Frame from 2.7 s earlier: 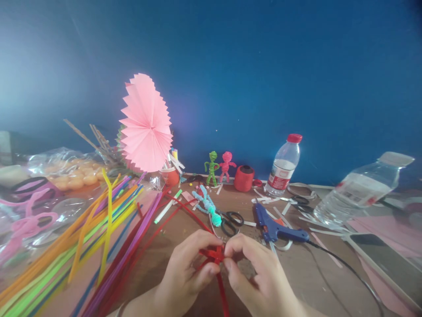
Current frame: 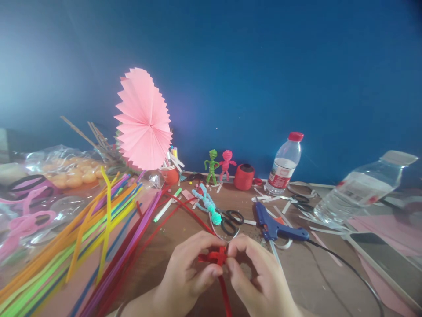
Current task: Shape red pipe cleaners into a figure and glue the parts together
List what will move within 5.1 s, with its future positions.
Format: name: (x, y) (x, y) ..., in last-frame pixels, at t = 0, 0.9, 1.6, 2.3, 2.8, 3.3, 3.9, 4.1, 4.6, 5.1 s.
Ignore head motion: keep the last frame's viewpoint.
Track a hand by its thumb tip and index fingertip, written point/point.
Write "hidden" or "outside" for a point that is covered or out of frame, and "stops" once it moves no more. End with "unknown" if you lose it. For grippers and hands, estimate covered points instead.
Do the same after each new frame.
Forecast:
red pipe cleaner figure: (218, 257) (218, 240) (218, 259) (244, 230) (244, 264) (244, 278) (249, 280) (248, 280) (245, 272) (245, 272)
left hand: (223, 274)/(226, 252) (216, 246)/(218, 231) (232, 265)/(214, 245) (243, 242)/(233, 255) (235, 249)/(228, 274) (247, 272)/(219, 286) (242, 264)/(225, 300) (239, 262)/(225, 298) (238, 260)/(221, 296) (232, 258)/(217, 294)
right hand: (233, 259)/(230, 265) (231, 232)/(226, 234) (247, 223)/(247, 225) (313, 232)/(299, 240) (267, 268)/(276, 262) unknown

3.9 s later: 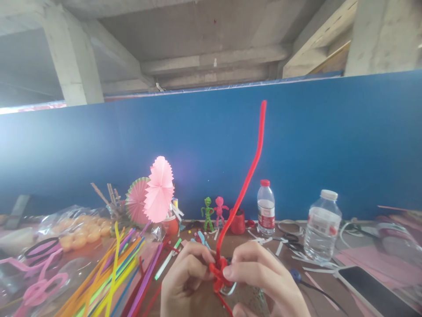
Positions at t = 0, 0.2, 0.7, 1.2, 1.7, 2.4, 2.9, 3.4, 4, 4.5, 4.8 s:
red pipe cleaner figure: (220, 272) (220, 271) (221, 273) (221, 273) (221, 274) (214, 269) (213, 265) (213, 266) (199, 240) (204, 241) (219, 252)
left hand: (221, 271)/(213, 293) (219, 270)/(213, 293) (219, 270)/(212, 295) (216, 269)/(210, 297) (220, 272)/(208, 297) (213, 269)/(206, 284) (208, 264)/(204, 276) (210, 266)/(204, 279) (203, 241)/(196, 235) (209, 242)/(203, 237) (225, 254)/(214, 249)
right hand: (238, 309)/(227, 279) (239, 306)/(226, 276) (239, 297)/(227, 274) (239, 297)/(229, 274) (238, 293)/(230, 270) (239, 257)/(232, 249) (242, 235)/(241, 251) (234, 242)/(239, 249) (245, 231)/(250, 237) (234, 245)/(236, 251) (244, 250)/(237, 251)

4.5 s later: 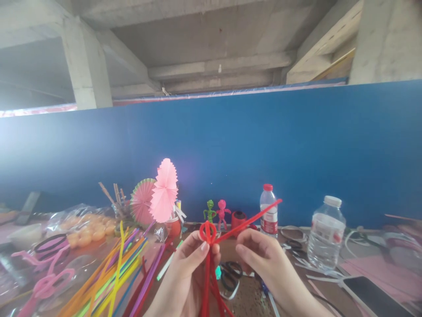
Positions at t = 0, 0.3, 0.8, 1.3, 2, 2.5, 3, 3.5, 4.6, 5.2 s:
red pipe cleaner figure: (208, 240) (223, 252) (231, 262) (229, 265) (230, 263) (229, 263) (230, 264) (229, 260) stops
left hand: (213, 242)/(207, 237) (228, 253)/(217, 249) (223, 258)/(222, 251) (223, 268)/(228, 262) (228, 263)/(229, 261) (231, 265)/(232, 264) (230, 268)/(233, 265) (232, 262)/(225, 249) (223, 250)/(222, 256) (221, 248)/(227, 262)
right hand: (237, 247)/(238, 252) (247, 251)/(240, 251) (241, 258)/(235, 263) (242, 267)/(233, 263) (241, 263)/(232, 260) (239, 266)/(232, 264) (239, 266)/(231, 265) (238, 256)/(240, 249) (232, 244)/(231, 247) (230, 247)/(235, 258)

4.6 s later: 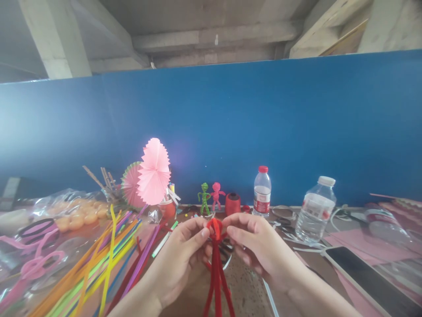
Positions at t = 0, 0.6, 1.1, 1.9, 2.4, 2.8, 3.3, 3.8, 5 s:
left hand: (214, 230)/(213, 236) (212, 229)/(218, 241) (213, 228)/(219, 242) (212, 226)/(215, 233) (211, 226)/(216, 233) (217, 233)/(220, 234) (216, 240)/(225, 234) (214, 244)/(228, 236) (213, 230)/(218, 237)
right hand: (224, 224)/(222, 227) (222, 227)/(226, 238) (222, 228)/(226, 238) (223, 223)/(222, 232) (221, 225)/(223, 238) (222, 226)/(226, 233) (221, 225)/(225, 236) stops

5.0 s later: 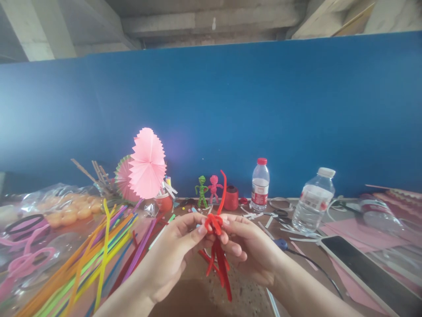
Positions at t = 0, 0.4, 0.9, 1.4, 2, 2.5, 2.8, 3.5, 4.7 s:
left hand: (209, 225)/(215, 233) (211, 225)/(216, 234) (212, 226)/(221, 228) (206, 221)/(211, 217) (211, 225)/(217, 223) (208, 222)/(210, 222) (206, 221)/(207, 221) (212, 227)/(213, 223) (215, 228)/(215, 227)
right hand: (221, 220)/(225, 232) (220, 221)/(223, 234) (221, 221)/(224, 234) (222, 215)/(217, 217) (216, 220)/(215, 229) (218, 220)/(217, 226) (218, 219)/(219, 227) (219, 230)/(217, 230) (222, 230)/(215, 227)

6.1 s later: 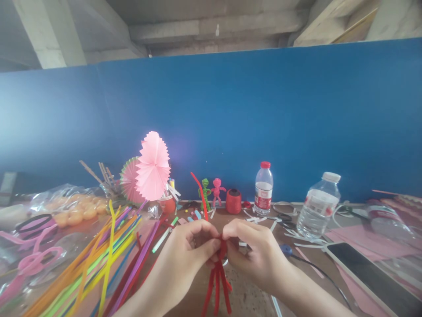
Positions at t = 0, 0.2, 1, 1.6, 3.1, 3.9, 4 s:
red pipe cleaner figure: (220, 248) (221, 249) (220, 240) (219, 235) (219, 236) (218, 233) (216, 231)
left hand: (220, 240)/(222, 248) (219, 243)/(223, 250) (218, 233)/(220, 235) (213, 225)/(218, 229) (216, 236)/(218, 244) (215, 229)/(217, 240) (212, 225)/(216, 233)
right hand: (233, 246)/(226, 249) (231, 246)/(229, 254) (228, 238)/(225, 231) (223, 224)/(226, 232) (222, 233)/(222, 239) (223, 228)/(221, 234) (225, 223)/(222, 225)

